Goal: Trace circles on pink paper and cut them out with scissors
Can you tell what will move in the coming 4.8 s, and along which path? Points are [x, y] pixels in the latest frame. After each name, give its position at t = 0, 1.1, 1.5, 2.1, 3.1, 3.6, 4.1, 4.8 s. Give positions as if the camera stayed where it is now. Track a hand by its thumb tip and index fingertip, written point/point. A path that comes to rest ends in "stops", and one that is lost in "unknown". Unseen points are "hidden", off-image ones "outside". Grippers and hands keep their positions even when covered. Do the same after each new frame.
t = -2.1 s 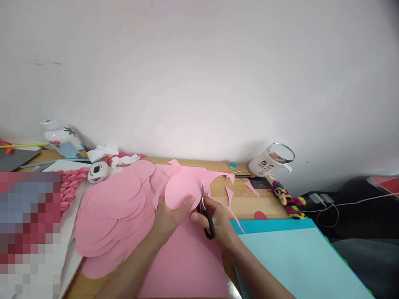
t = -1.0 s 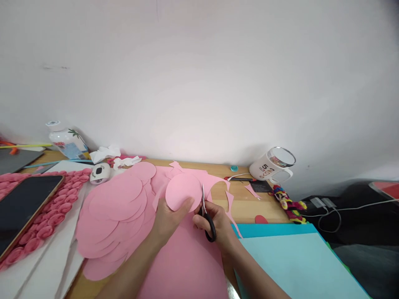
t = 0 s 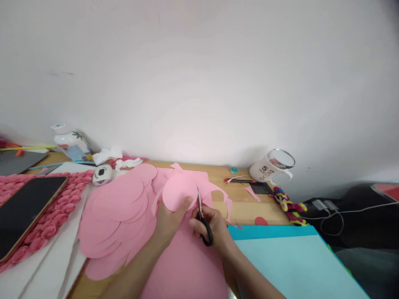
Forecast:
left hand: [190, 196]/[186, 193] [194, 201]/[190, 194] [194, 201]/[191, 195] [189, 196]/[189, 202] [194, 201]/[189, 192] [192, 200]/[190, 199] [187, 194]/[186, 203] [191, 197]/[189, 192]
right hand: [187, 223]/[196, 225] [190, 221]/[196, 219] [190, 220]/[199, 222] [192, 220]/[200, 225] [194, 218]/[195, 216] [195, 216]/[197, 220] [191, 218]/[198, 225] [190, 223]/[194, 218]

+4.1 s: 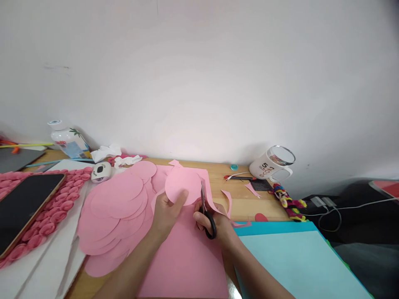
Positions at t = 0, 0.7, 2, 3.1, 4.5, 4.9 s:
left hand: [187, 190]/[186, 200] [191, 194]/[189, 188] [192, 194]/[189, 189] [191, 196]/[188, 191] stops
right hand: [191, 215]/[198, 221] [190, 219]/[194, 214] [188, 216]/[196, 221] [190, 220]/[195, 214] [189, 219]/[198, 216] [189, 219]/[198, 218]

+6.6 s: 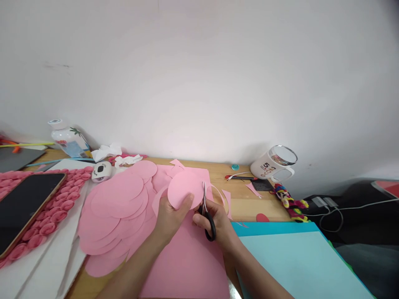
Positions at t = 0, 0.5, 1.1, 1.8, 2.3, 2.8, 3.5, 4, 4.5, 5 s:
black-handled scissors: [206, 213] [206, 214] [206, 214] [209, 210] [210, 206] [201, 190] [190, 194] [203, 236] [231, 214] hidden
pink paper circle: [186, 190] [186, 190] [184, 188] [185, 186] [164, 174] [112, 189] stops
pink paper scraps: [163, 177] [163, 177] [163, 177] [163, 177] [163, 177] [175, 185] [181, 222] [169, 231] [231, 254] hidden
left hand: [192, 195]/[191, 194] [192, 195]/[189, 201] [190, 193]/[188, 202] [189, 192]/[186, 203] [169, 177]/[178, 187] [124, 176]/[129, 179] [195, 218]/[188, 195] [169, 203]/[168, 206] [212, 281]/[244, 259] outside/[233, 293]
right hand: [191, 218]/[200, 218] [193, 216]/[198, 219] [191, 216]/[199, 223] [196, 209]/[202, 219] [204, 201]/[209, 190] [208, 196]/[201, 188] [171, 201]/[175, 199] [193, 223]/[185, 216] [229, 189]/[224, 199] unknown

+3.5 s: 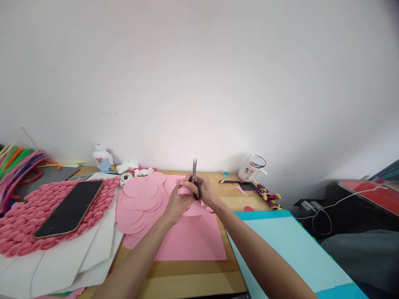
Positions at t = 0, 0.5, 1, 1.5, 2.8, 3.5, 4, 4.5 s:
black-handled scissors: [195, 180] [204, 200] [220, 191] hidden [242, 196] [216, 205] [197, 196] [305, 260]
pink paper scraps: [190, 198] [184, 202] [218, 202] [213, 230] hidden hidden hidden hidden
pink paper sheet: [190, 223] [190, 223] [190, 223] [190, 223] [190, 223] [190, 223] [186, 215] [187, 211]
left hand: [199, 197]/[193, 186] [181, 189]/[182, 190] [211, 227]/[225, 206] [207, 220]/[215, 201] [211, 255]/[215, 247] [210, 256]/[210, 250] [204, 257]/[212, 246] [190, 244]/[211, 238]
right hand: [184, 184]/[186, 186] [198, 191]/[192, 192] [217, 177]/[215, 183] unknown

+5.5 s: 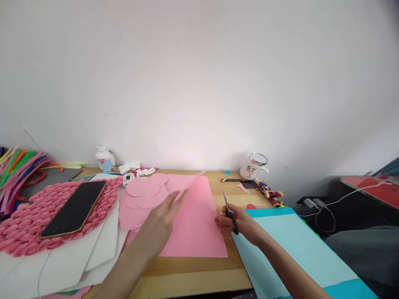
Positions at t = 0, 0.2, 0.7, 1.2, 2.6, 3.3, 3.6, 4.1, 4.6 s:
black-handled scissors: [230, 213] [231, 210] [249, 183] [264, 159] [247, 193] [239, 192] stops
pink paper sheet: [186, 194] [161, 167] [208, 183] [217, 169] [193, 214] [193, 214] [193, 214] [192, 215] [189, 212]
left hand: [163, 214]/[188, 193] [146, 183]/[120, 154] [177, 185]/[178, 179] [200, 210]/[220, 203] [163, 208]/[173, 203] [160, 212]/[170, 203] [163, 214]/[170, 205] [180, 265]/[192, 230] [182, 250]/[193, 231]

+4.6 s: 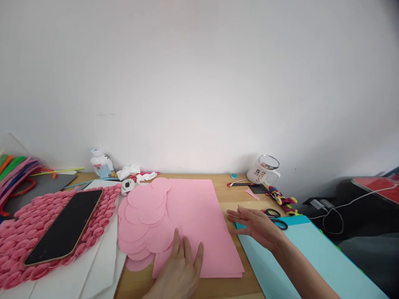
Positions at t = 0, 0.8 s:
pink paper sheet: [196, 224] [223, 241]
left hand: [190, 269]/[202, 246] [222, 295]/[227, 270]
right hand: [237, 205]/[236, 213] [253, 221]/[252, 232]

